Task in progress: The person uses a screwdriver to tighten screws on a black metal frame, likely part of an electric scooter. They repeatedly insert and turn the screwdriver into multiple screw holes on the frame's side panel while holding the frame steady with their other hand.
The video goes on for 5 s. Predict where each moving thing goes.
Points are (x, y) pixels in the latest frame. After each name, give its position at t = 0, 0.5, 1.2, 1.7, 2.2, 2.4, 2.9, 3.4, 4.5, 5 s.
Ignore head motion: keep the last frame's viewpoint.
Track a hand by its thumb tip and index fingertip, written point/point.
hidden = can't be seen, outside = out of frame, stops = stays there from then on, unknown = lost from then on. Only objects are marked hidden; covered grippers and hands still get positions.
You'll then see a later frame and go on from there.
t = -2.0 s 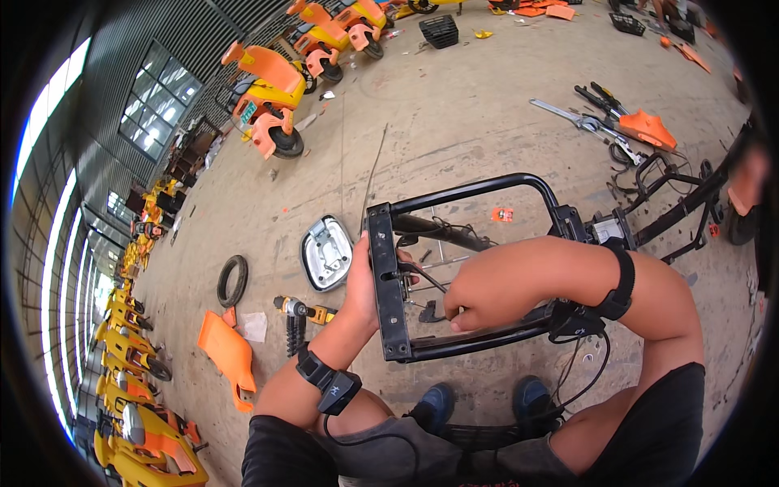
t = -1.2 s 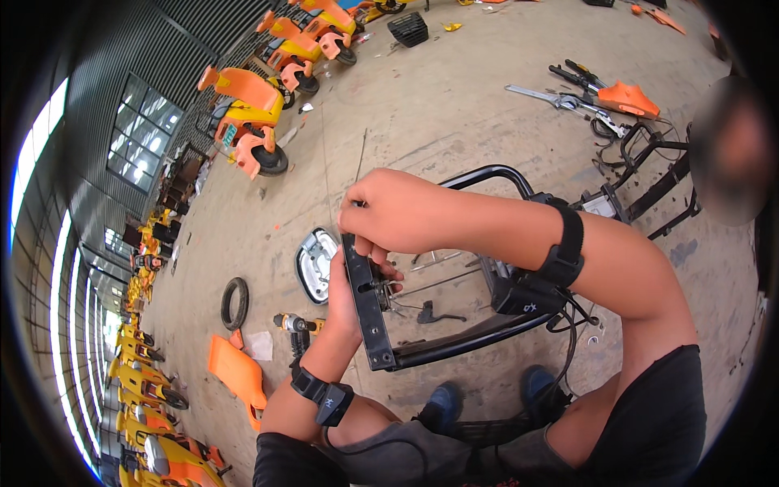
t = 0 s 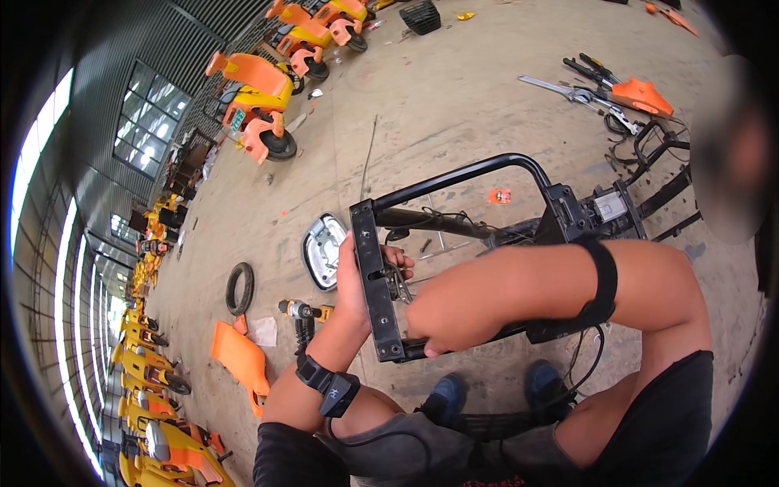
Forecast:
dark L-shaped socket wrench: (404, 292) (420, 279) (390, 247) (390, 239) (390, 233) (390, 232) (378, 247) hidden (422, 273) (388, 245)
left hand: (346, 231)/(389, 260) (348, 231)/(393, 253) (351, 231)/(395, 244) (346, 232)/(389, 255) (341, 232)/(384, 259) (343, 231)/(389, 259) (350, 230)/(398, 245) (345, 229)/(391, 255) (352, 228)/(397, 244) (347, 230)/(395, 247)
right hand: (433, 355)/(447, 337) (455, 332)/(461, 317) (369, 211)/(385, 230) (371, 187)/(372, 211) (381, 181)/(377, 199) (382, 180)/(382, 199) (353, 206)/(381, 225) (398, 325)/(427, 318) (454, 311)/(465, 304) (386, 209)/(387, 227)

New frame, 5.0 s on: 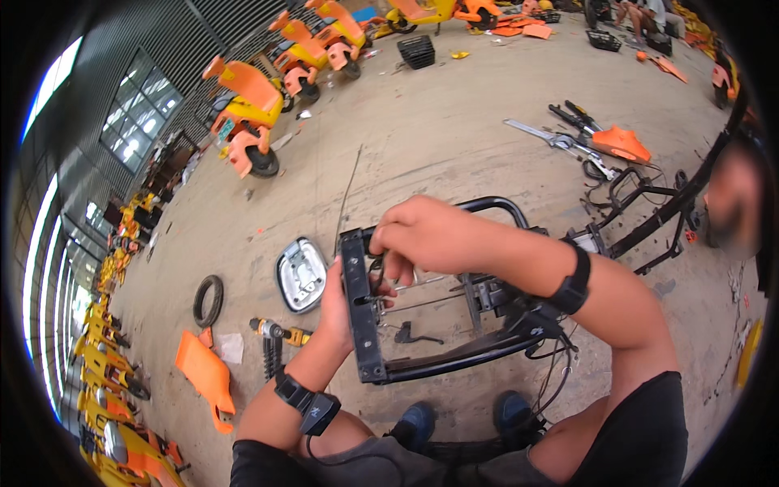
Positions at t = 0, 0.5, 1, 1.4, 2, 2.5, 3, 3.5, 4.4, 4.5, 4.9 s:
dark L-shaped socket wrench: (380, 273) (376, 275) (384, 306) (388, 313) (399, 322) (388, 278) (370, 284) (398, 320) (386, 269) (384, 270) (376, 266)
right hand: (382, 238)/(379, 255) (368, 229)/(367, 251) (391, 344)/(397, 344) (406, 369)/(404, 355) (420, 378)/(438, 358) (400, 265)/(414, 281) (346, 245)/(383, 269) (415, 370)/(429, 361) (373, 231)/(389, 260) (372, 215)/(382, 245) (363, 196)/(364, 224)

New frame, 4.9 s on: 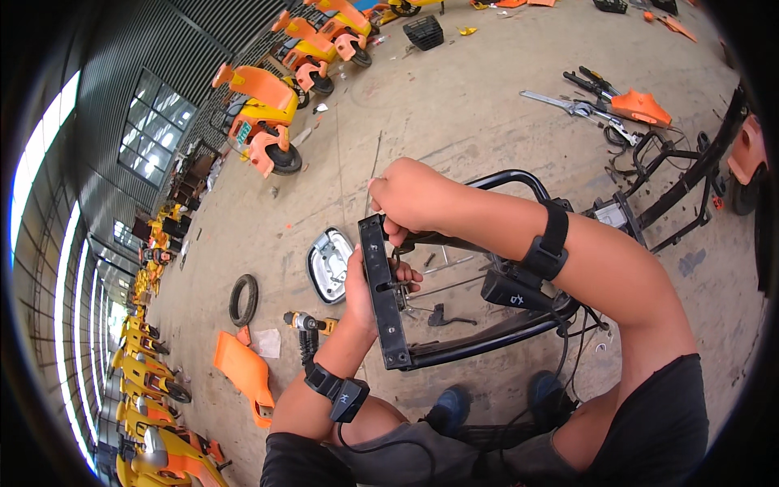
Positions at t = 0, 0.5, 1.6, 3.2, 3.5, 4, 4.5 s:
dark L-shaped socket wrench: (393, 252) (395, 248) (415, 305) hidden (411, 298) (418, 279) (398, 256)
left hand: (354, 243)/(394, 272) (354, 243)/(394, 271) (357, 243)/(403, 267) (350, 242)/(397, 259) (355, 244)/(400, 271) (356, 242)/(404, 261) (356, 245)/(397, 263)
right hand: (373, 184)/(379, 211) (380, 180)/(387, 214) (418, 361)/(456, 350) (396, 317)/(424, 317) (431, 346)/(452, 341) (436, 301)/(453, 302) (391, 212)/(387, 230)

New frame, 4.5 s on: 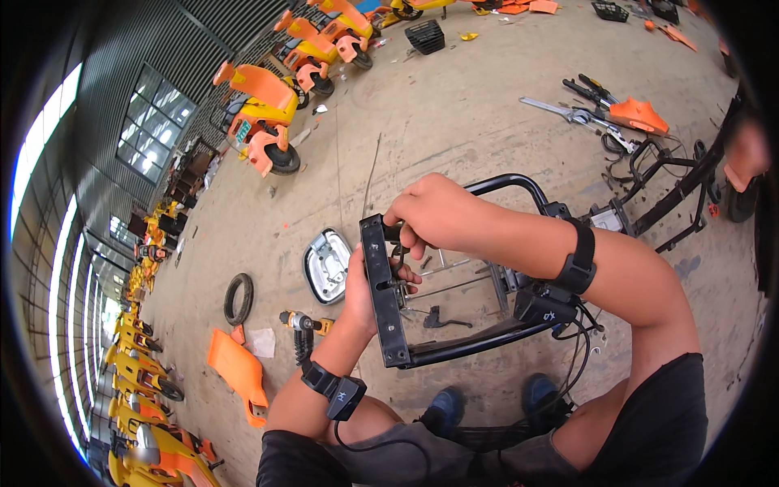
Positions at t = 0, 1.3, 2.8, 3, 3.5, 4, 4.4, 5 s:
dark L-shaped socket wrench: (402, 254) hidden (423, 269) (405, 252) (397, 268) (397, 263) (401, 251) (398, 252)
right hand: (396, 211)/(391, 229) (363, 254)/(406, 288) (452, 282)/(454, 288) (413, 228)/(414, 246) (381, 221)/(387, 250) (380, 210)/(387, 235) (393, 191)/(394, 216) (387, 189)/(386, 215)

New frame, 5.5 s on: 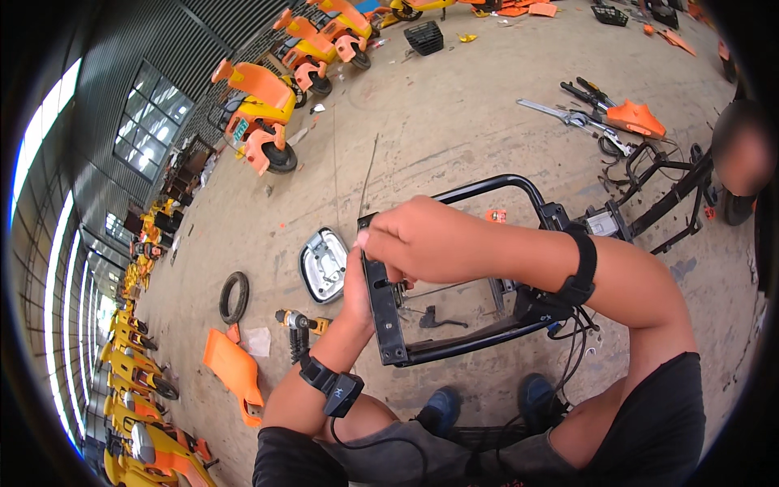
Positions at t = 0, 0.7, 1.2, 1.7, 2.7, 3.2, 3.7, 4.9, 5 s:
dark L-shaped socket wrench: (399, 270) (405, 298) (415, 270) (392, 257) (418, 293) (399, 266) hidden (400, 266) (398, 263)
left hand: (354, 239)/(398, 252) (354, 242)/(396, 271) (355, 240)/(396, 259) (356, 241)/(397, 257) (355, 241)/(398, 267) (356, 238)/(403, 252) stops
right hand: (366, 240)/(396, 266) (417, 350)/(445, 342) (435, 292)/(449, 294) (369, 202)/(385, 233) (426, 340)/(459, 329) (388, 244)/(412, 267) (372, 293)/(408, 307) (397, 252)/(418, 267) (382, 242)/(407, 263)

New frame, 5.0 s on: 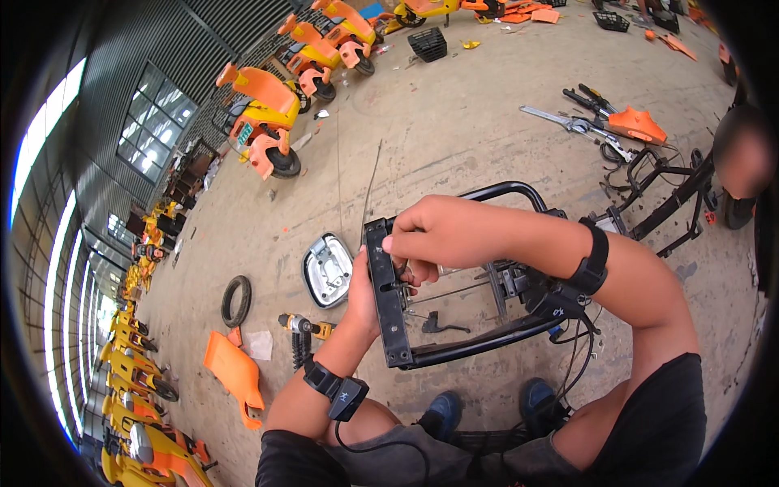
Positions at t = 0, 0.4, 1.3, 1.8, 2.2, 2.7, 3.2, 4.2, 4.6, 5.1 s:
dark L-shaped socket wrench: (403, 268) (410, 277) (425, 296) (420, 299) (417, 301) (412, 304) (426, 284) (414, 305) (418, 280) hidden
left hand: (362, 244)/(406, 258) (356, 248)/(396, 256) (361, 246)/(404, 270) (363, 243)/(409, 260) (355, 246)/(399, 257) (357, 246)/(400, 272) (361, 246)/(405, 265) (358, 245)/(400, 275) (357, 246)/(399, 266) (357, 246)/(402, 252)
right hand: (387, 248)/(411, 268) (353, 279)/(394, 287) (442, 342)/(465, 331) (393, 264)/(414, 276) (360, 286)/(397, 285) (412, 347)/(446, 342) (444, 314)/(463, 313) (409, 351)/(447, 344) (434, 310)/(455, 307) (370, 301)/(401, 298)

